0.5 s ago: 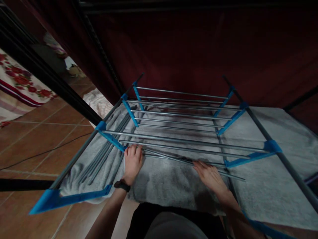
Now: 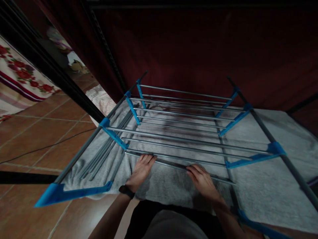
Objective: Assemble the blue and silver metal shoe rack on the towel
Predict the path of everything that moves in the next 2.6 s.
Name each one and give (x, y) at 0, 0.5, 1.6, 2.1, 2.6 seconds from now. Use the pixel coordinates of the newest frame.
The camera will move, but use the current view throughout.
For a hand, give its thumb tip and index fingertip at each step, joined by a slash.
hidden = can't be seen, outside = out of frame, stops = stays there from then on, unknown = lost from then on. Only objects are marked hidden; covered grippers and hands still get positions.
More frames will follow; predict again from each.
silver metal rod: (176, 165) (168, 160) (170, 153) stops
silver metal rod: (176, 167) (169, 162) (173, 160) stops
left hand: (150, 164)/(157, 159) (149, 163)/(154, 159) (153, 161)/(154, 154) (153, 162)/(156, 156) (144, 153)/(142, 155)
right hand: (191, 172)/(186, 169) (189, 158)/(186, 157) (192, 159)/(186, 154) (195, 160)/(189, 156) (194, 159)/(189, 157)

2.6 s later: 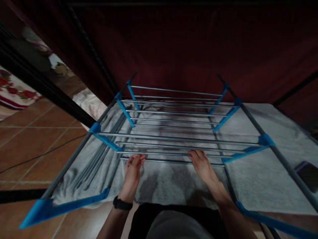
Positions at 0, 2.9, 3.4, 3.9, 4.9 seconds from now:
blue and silver metal shoe rack: (173, 129) hidden (166, 130) (167, 129) (169, 129)
right hand: (190, 157)/(186, 156) (145, 153)/(137, 147) (145, 153)/(138, 148) (144, 152)/(138, 148) (170, 168)/(164, 161)

